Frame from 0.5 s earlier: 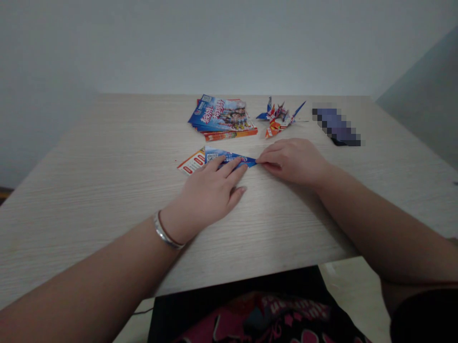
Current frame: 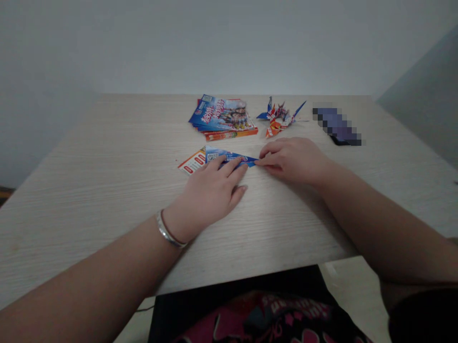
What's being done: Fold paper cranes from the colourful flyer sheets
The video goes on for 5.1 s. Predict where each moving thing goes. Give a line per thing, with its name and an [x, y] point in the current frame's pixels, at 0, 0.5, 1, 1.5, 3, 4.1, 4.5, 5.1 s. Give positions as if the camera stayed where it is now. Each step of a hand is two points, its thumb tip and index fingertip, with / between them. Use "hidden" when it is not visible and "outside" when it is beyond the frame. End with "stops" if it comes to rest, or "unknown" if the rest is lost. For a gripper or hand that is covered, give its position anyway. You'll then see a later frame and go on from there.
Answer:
square orange and blue flyer sheet: [217, 160] [216, 160] [216, 161] [216, 160] [229, 162] [245, 163] [245, 163] [239, 160]
left hand: [245, 187]/[246, 165] [249, 189]/[245, 167] [251, 187]/[249, 165] [250, 188]/[249, 165] [223, 175]/[215, 174] [243, 164]/[234, 171] [243, 163]/[236, 172] [235, 159]/[228, 170]

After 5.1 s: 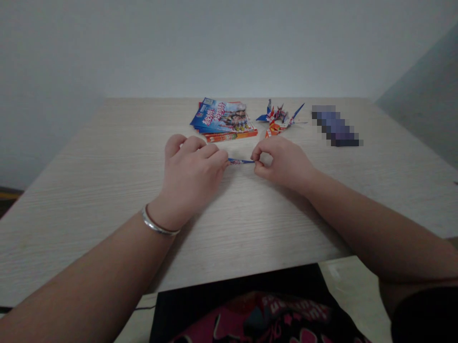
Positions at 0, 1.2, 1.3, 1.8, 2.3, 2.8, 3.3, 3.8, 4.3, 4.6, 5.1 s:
square orange and blue flyer sheet: [232, 162] [212, 163] [212, 163] [234, 160] [236, 157] [243, 154] [242, 158] [245, 167] [246, 169] stops
left hand: [227, 161]/[221, 171] [232, 167]/[231, 171] [232, 168]/[230, 172] [224, 168]/[224, 170] [218, 165]/[219, 167] [210, 165]/[212, 167] [223, 171]/[226, 166] [235, 181]/[239, 181] [235, 181]/[234, 182] [239, 185]/[242, 182] [236, 180]/[233, 161]
right hand: [257, 164]/[254, 164] [241, 166]/[241, 172] [241, 167]/[241, 173] [259, 163]/[260, 169] [274, 160]/[275, 162] [284, 154]/[286, 153] [264, 166]/[261, 160] [267, 164]/[263, 163] [261, 174]/[268, 168] [260, 183]/[249, 160] [259, 182]/[253, 168]

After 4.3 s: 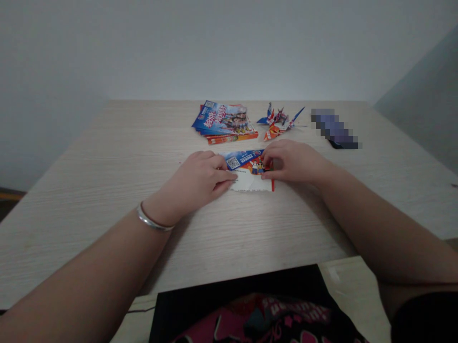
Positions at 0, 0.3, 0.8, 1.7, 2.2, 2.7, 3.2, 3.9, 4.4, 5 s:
square orange and blue flyer sheet: [243, 171] [244, 173] [241, 172] [241, 177] [243, 176] [235, 171] [232, 157] [235, 161] [234, 158] [233, 173]
left hand: [233, 182]/[232, 183] [236, 185]/[239, 182] [234, 181]/[231, 162] [204, 163]/[204, 165] [230, 186]/[236, 180] [226, 197]/[230, 170] [217, 164]/[215, 172] [203, 172]/[204, 168] [195, 171]/[205, 166] [214, 181]/[223, 183]
right hand: [258, 175]/[265, 169] [257, 184]/[247, 162] [257, 183]/[251, 170] [264, 181]/[261, 176] [268, 193]/[253, 175] [264, 176]/[258, 176] [259, 161]/[260, 164] [261, 172]/[259, 164] [268, 169]/[258, 160] [261, 191]/[265, 184]

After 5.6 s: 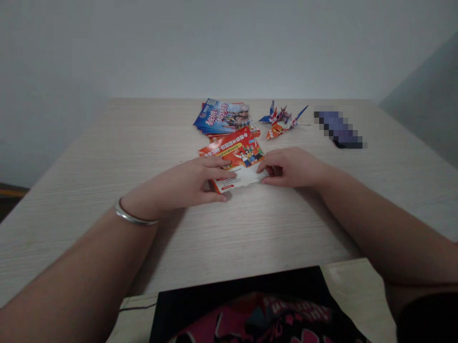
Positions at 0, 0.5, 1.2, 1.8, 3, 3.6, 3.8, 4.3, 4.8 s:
square orange and blue flyer sheet: [233, 162] [232, 159] [229, 159] [227, 156] [225, 154] stops
left hand: [228, 196]/[238, 182] [224, 169]/[221, 181] [221, 165]/[216, 167] [226, 178]/[230, 173] [214, 175]/[223, 168] [215, 176]/[221, 168] [217, 176]/[222, 168] [214, 175]/[219, 170] [210, 175]/[218, 170]
right hand: [263, 181]/[258, 175] [261, 174]/[257, 175] [250, 173]/[238, 173] [250, 170]/[245, 169] [248, 166]/[243, 165] [248, 165]/[243, 165] [247, 165]/[242, 165] [247, 164]/[242, 165] [248, 169]/[242, 169]

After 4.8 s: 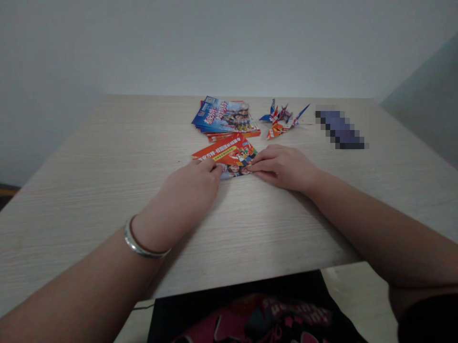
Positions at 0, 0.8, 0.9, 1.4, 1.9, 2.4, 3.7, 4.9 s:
left hand: [213, 179]/[221, 172] [214, 179]/[221, 171] [215, 179]/[221, 170] [225, 178]/[231, 161] [229, 182]/[229, 163] [229, 184]/[230, 162] [238, 188]/[245, 165] [239, 188]/[246, 166]
right hand: [254, 172]/[246, 172] [252, 173]/[247, 173] [252, 172]/[248, 173] [257, 169]/[251, 169] [260, 169]/[256, 172] [256, 170]/[253, 171] [264, 170]/[255, 172] [272, 162]/[264, 163]

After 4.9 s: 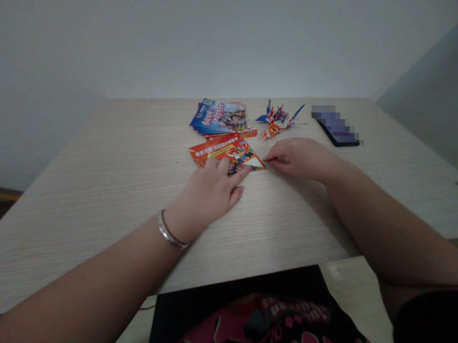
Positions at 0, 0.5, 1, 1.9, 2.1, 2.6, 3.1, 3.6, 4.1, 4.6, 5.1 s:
left hand: [241, 186]/[248, 166] [226, 169]/[222, 146] unknown
right hand: [272, 162]/[264, 163] [263, 163]/[260, 166] [262, 168]/[263, 170] [256, 168]/[253, 172] [256, 168]/[255, 171] [256, 168]/[249, 169] [257, 167]/[249, 170] [257, 167]/[249, 169] [256, 167]/[247, 169] [261, 166]/[254, 167] [264, 166]/[257, 169]

